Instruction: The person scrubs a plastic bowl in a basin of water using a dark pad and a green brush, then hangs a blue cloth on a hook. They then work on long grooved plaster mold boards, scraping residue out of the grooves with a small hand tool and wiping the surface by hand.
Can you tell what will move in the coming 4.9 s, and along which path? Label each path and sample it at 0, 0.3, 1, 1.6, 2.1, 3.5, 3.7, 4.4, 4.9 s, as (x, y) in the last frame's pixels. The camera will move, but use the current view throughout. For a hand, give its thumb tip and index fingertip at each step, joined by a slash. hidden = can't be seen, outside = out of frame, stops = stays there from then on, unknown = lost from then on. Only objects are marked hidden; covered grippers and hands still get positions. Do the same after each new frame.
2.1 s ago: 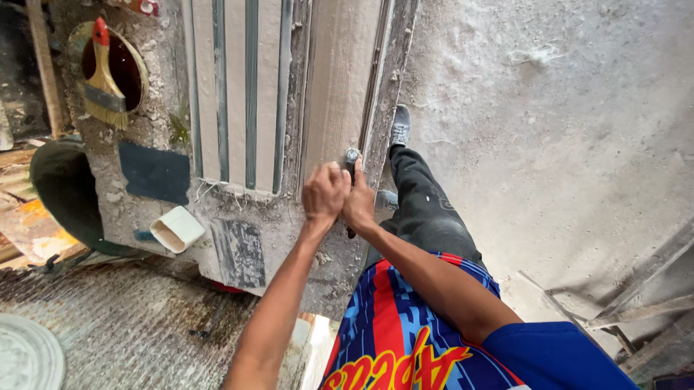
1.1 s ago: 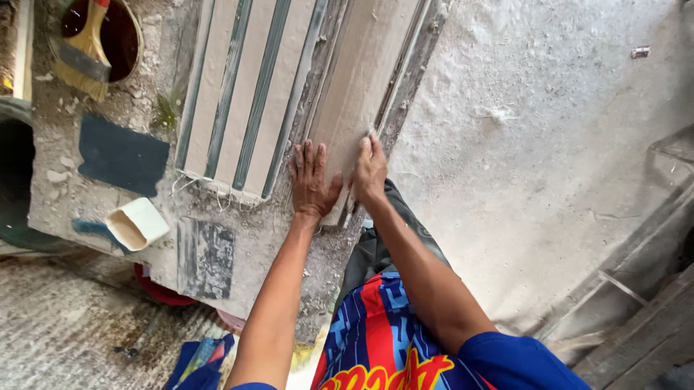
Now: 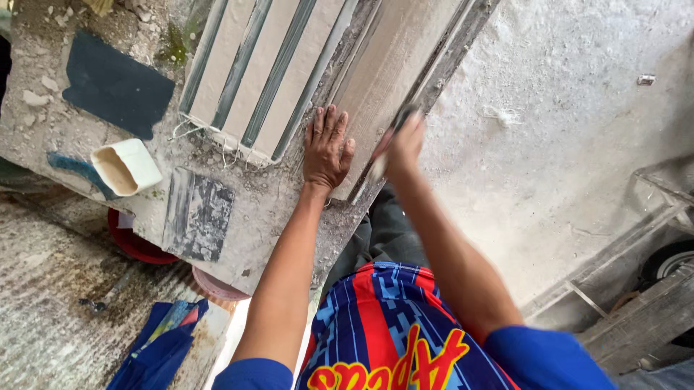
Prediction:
small hand scraper with dark blade and pale handle: (393, 139) (376, 161) (383, 156) (372, 183) (403, 117) outside (436, 69) (422, 73) (390, 134)
left hand: (356, 129)/(347, 95) (354, 129)/(348, 95) (352, 131)/(347, 102) (351, 132)/(347, 103) (381, 109)/(366, 64) (383, 112)/(375, 68) (382, 115)/(374, 71) (377, 120)/(367, 80) (380, 119)/(369, 80)
right hand: (426, 103)/(410, 106) (406, 127)/(383, 132) (411, 133)/(384, 139) (395, 154)/(377, 155) (415, 83)/(403, 88) outside outside/(454, 2) (448, 22)/(439, 20) (397, 94)/(412, 85)

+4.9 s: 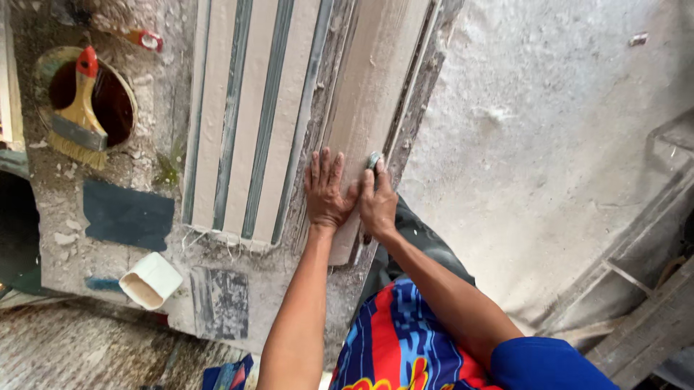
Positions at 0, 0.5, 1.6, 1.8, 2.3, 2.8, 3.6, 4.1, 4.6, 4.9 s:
small hand scraper with dark blade and pale handle: (372, 190) (434, 29) outside (424, 24) outside outside outside (418, 80) (441, 2) (391, 170)
left hand: (361, 176)/(342, 143) (361, 173)/(343, 137) (351, 168)/(333, 142) (367, 96)/(344, 64) (379, 65)/(360, 24) (375, 72)/(357, 37) (375, 72)/(357, 35) (378, 51)/(360, 20) (377, 39)/(361, 8) (377, 44)/(361, 15)
right hand: (369, 155)/(382, 139) outside/(421, 3) outside outside outside outside unknown

